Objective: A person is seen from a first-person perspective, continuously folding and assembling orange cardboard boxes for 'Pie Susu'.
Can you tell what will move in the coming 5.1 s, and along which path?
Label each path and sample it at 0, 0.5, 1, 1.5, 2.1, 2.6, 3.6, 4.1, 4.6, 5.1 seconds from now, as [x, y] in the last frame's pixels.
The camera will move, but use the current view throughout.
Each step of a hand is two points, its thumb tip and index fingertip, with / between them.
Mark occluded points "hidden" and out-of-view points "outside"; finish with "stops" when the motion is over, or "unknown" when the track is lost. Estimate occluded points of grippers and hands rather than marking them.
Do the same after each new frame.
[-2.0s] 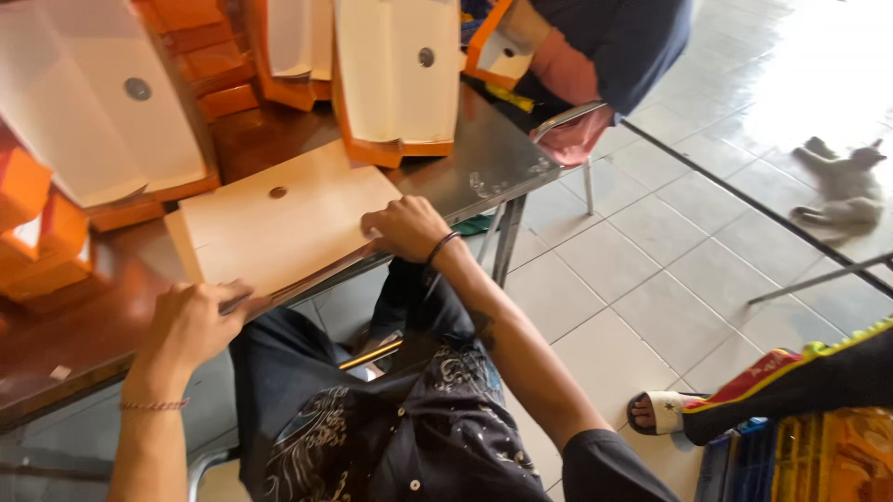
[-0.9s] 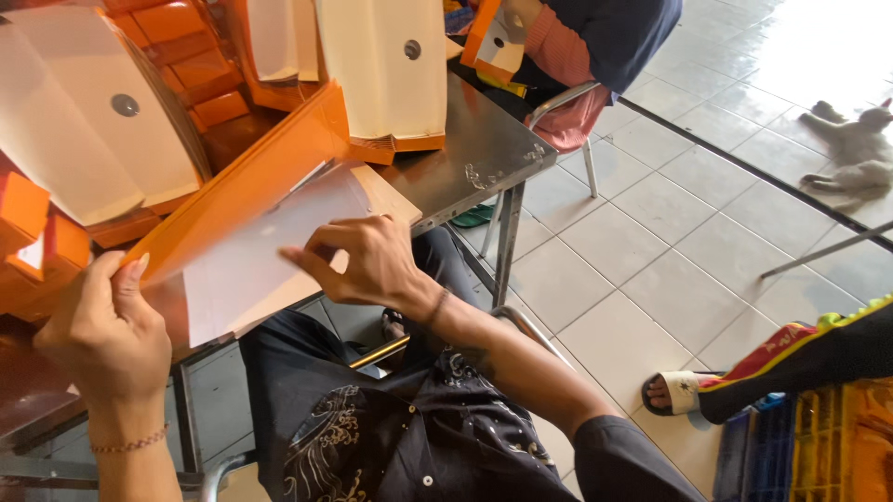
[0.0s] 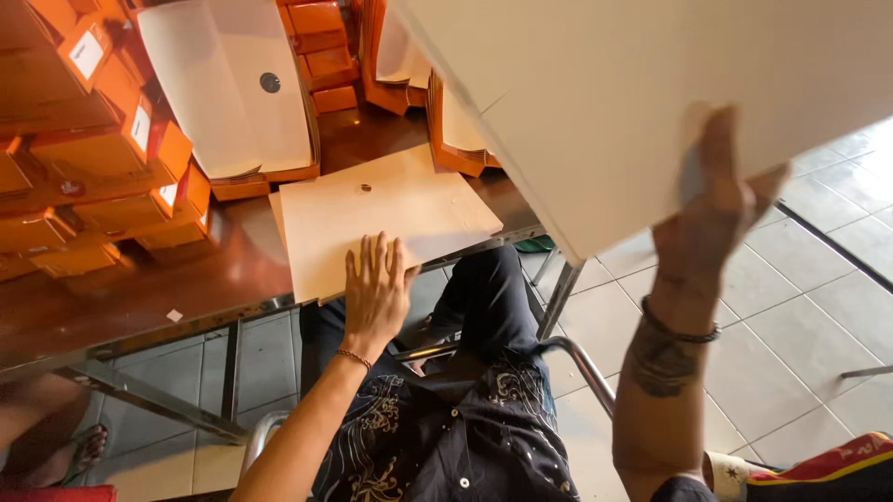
bunch of flat orange-and-white cardboard box blanks: [642, 91] [380, 259] [397, 368] [482, 355] [376, 349] [383, 355] [393, 263] [388, 277] [370, 295] [370, 282]
left hand: [418, 273]/[397, 248] [319, 360]/[328, 339] [338, 376]/[340, 342] [414, 487]/[448, 425] [279, 334]/[306, 369] [287, 307]/[289, 324] [320, 326]/[343, 342] [299, 325]/[331, 357] [296, 336]/[319, 358] [311, 332]/[334, 370]
right hand: [720, 116]/[756, 118] [505, 315]/[499, 289] [469, 365]/[461, 353] [533, 286]/[500, 288] [458, 340]/[463, 367] [460, 363]/[443, 361] [471, 285]/[476, 321] [464, 359]/[453, 363] [444, 341]/[464, 360] [445, 324]/[465, 344]

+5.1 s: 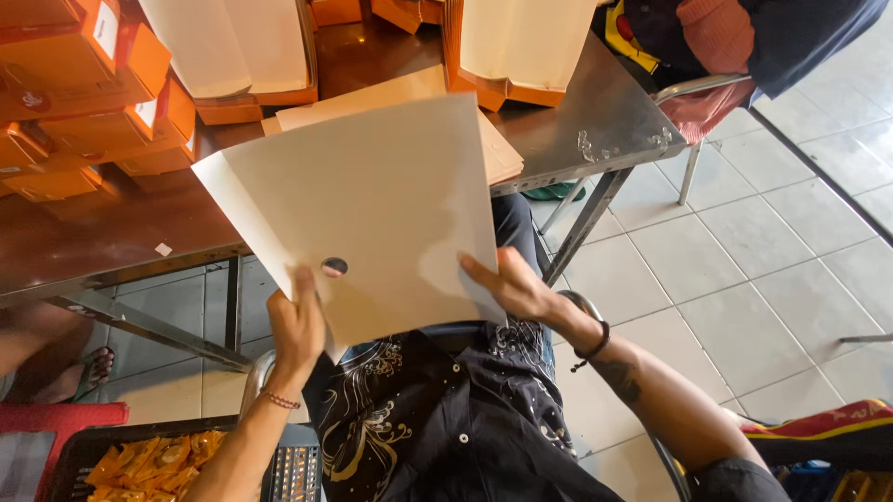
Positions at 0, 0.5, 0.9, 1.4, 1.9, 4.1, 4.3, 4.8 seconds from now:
bunch of flat orange-and-white cardboard box blanks: [370, 223] [386, 252] [453, 253] [436, 275] [456, 267] [417, 283] [420, 292] [422, 285]
left hand: [305, 274]/[330, 314] [305, 292]/[330, 325] [437, 348]/[434, 304] [376, 332]/[381, 323] [402, 332]/[382, 368] [453, 366]/[421, 323] [446, 382]/[412, 328] [432, 344]/[419, 312]
right hand: [450, 273]/[471, 295] [452, 256]/[456, 285] [541, 216]/[511, 222] [550, 210]/[523, 229] [568, 204]/[543, 217] [452, 333]/[434, 288] [468, 332]/[437, 296] [471, 320]/[466, 302]

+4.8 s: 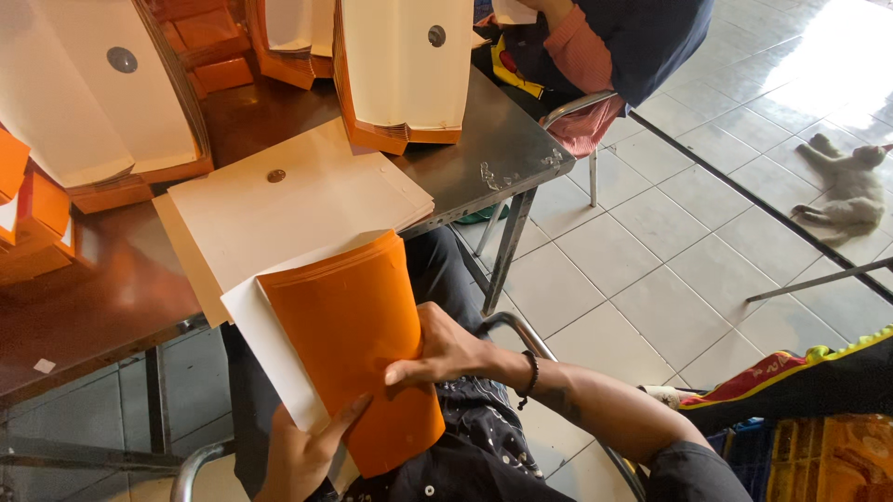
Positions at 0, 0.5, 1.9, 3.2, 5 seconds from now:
bunch of flat orange-and-white cardboard box blanks: [342, 349] [376, 357] [208, 319] [310, 346] [321, 387]
left hand: [365, 406]/[348, 374] [365, 411]/[363, 419] [279, 386]/[251, 354] [315, 390]/[309, 423] [296, 464]/[283, 478]
right hand: [391, 378]/[388, 357] [428, 314]/[414, 313] [389, 419]/[429, 378] [398, 342]/[410, 360] [375, 405]/[399, 401]

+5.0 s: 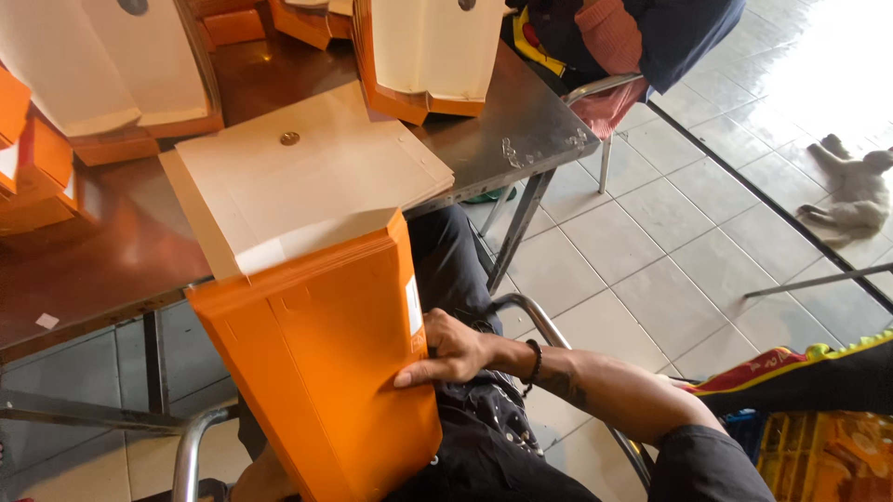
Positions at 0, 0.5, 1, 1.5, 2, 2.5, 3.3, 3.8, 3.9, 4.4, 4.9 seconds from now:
bunch of flat orange-and-white cardboard box blanks: [332, 363] [344, 349] [376, 353] [376, 355] [362, 359] [283, 327] [303, 329] [319, 336] [327, 337] [373, 312] [354, 317]
left hand: [301, 436]/[289, 450] [359, 386]/[353, 368] [382, 396]/[374, 371] [379, 391]/[375, 374] [368, 384]/[364, 374] [327, 375]/[318, 368] [328, 380]/[321, 368] [289, 412]/[304, 442] [370, 346]/[372, 357] [289, 352]/[292, 346] [289, 348]/[290, 331]
right hand: [394, 386]/[416, 382] [409, 365]/[421, 345] [438, 323]/[451, 329] [420, 342]/[417, 333] [403, 387]/[403, 340] [408, 408]/[444, 365] [422, 411]/[453, 359] [424, 421]/[432, 370] [408, 406]/[402, 353] [484, 257]/[432, 253] [432, 252]/[425, 258]

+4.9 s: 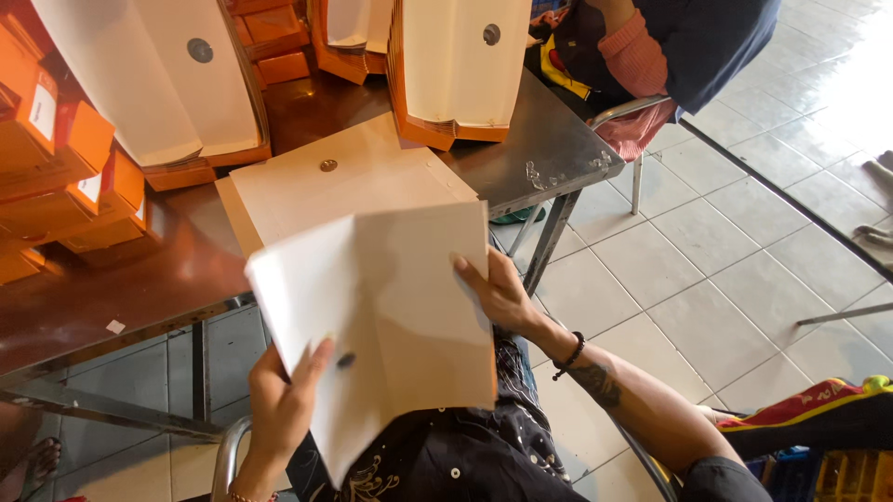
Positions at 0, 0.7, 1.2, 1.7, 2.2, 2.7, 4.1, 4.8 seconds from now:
bunch of flat orange-and-white cardboard box blanks: [384, 323] [364, 353] [383, 378] [386, 388] [380, 393] [363, 381] [400, 346] [436, 337]
left hand: [326, 350]/[327, 335] [293, 346]/[273, 330] [442, 289]/[436, 243] [432, 278]/[447, 258] [421, 295]/[424, 280] [401, 317]/[392, 291] [331, 302]/[333, 287] [346, 299]/[349, 287]
right hand: [457, 265]/[450, 272] [461, 277]/[458, 277] [442, 299]/[449, 260] [458, 290]/[446, 275] [444, 300]/[431, 273] [434, 307]/[454, 333] [441, 294]/[456, 307] [442, 304]/[448, 314]

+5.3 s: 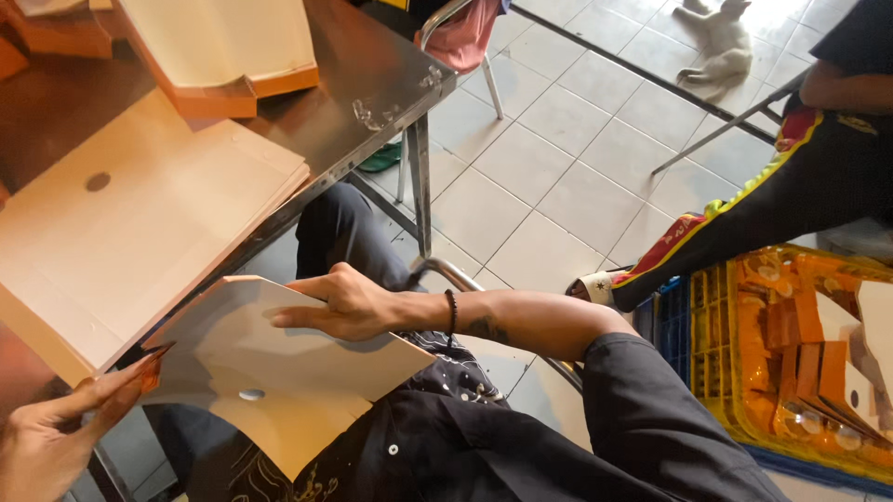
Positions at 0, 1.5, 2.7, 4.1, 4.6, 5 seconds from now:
bunch of flat orange-and-white cardboard box blanks: [286, 363] [254, 364] [177, 273] [202, 450] [172, 466] [241, 418]
left hand: [144, 398]/[151, 372] [77, 408]/[52, 389] [28, 387]/[40, 365] [199, 372]/[200, 373] [217, 338]/[217, 340] [259, 294]/[244, 304]
right hand: [284, 329]/[289, 328] [295, 261]/[315, 280] [380, 270]/[347, 301] [264, 357]/[237, 368] [273, 333]/[243, 335] [286, 296]/[260, 295]

